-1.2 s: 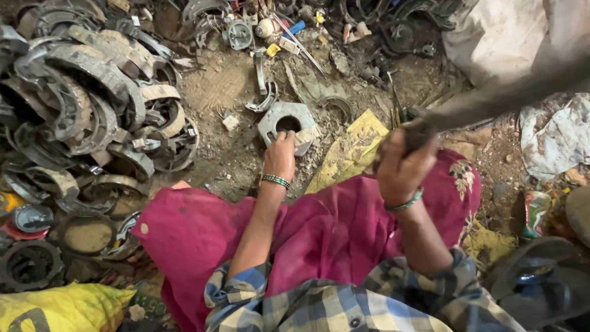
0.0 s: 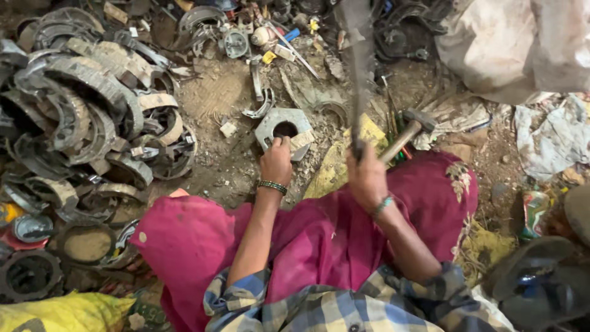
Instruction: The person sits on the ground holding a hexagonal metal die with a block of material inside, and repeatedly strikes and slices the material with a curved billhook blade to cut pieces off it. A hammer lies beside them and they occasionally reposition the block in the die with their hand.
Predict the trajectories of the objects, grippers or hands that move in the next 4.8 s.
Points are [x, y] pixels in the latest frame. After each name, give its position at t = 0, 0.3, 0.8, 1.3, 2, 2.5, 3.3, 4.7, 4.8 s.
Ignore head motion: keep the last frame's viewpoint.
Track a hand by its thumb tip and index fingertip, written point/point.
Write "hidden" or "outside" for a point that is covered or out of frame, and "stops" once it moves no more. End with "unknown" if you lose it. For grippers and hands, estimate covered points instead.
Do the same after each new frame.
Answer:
curved billhook blade: [360, 78] [375, 92] [484, 128] [339, 104] [309, 118] [309, 113] [313, 120] [329, 111] [328, 109]
left hand: [286, 151]/[287, 144] [290, 151]/[287, 142] [289, 150]/[288, 144] [287, 151]/[285, 141] [296, 157]/[294, 147] [298, 157]/[296, 157] [300, 162]/[292, 158] [283, 146]/[284, 141] [282, 145]/[282, 140]
right hand: [353, 156]/[363, 153] [351, 158]/[355, 156] [373, 148]/[374, 147] [339, 160]/[350, 155] [323, 165]/[333, 161] [327, 166]/[335, 161] [322, 167]/[331, 162] [328, 165]/[337, 156] [329, 165]/[337, 156]

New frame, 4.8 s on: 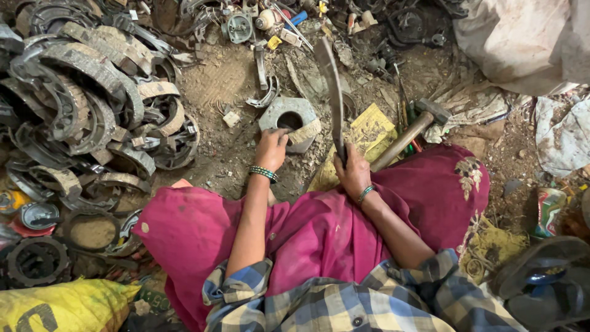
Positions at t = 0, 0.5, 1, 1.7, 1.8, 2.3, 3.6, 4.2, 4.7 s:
curved billhook blade: [336, 98] [307, 115] [319, 96] [368, 63] [429, 45] [359, 67] [342, 102] [322, 114] [333, 96]
curved brake shoe with beige lining: [301, 135] [298, 133] [301, 124] [305, 124] [306, 123] [307, 123] [300, 125] [296, 126] [301, 133]
left hand: [288, 134]/[287, 129] [290, 140]/[286, 123] [289, 136]/[288, 115] [295, 133]/[295, 118] [293, 132]/[294, 117] [297, 131]/[296, 119] [297, 139]/[288, 123] [295, 129]/[294, 123] [287, 118]/[289, 136]
right hand: [335, 156]/[343, 147] [330, 162]/[334, 152] [333, 150]/[341, 142] [362, 138]/[370, 129] [377, 130]/[385, 124] [360, 141]/[370, 132] [341, 155]/[352, 149] [329, 162]/[338, 155] [338, 160]/[346, 147]

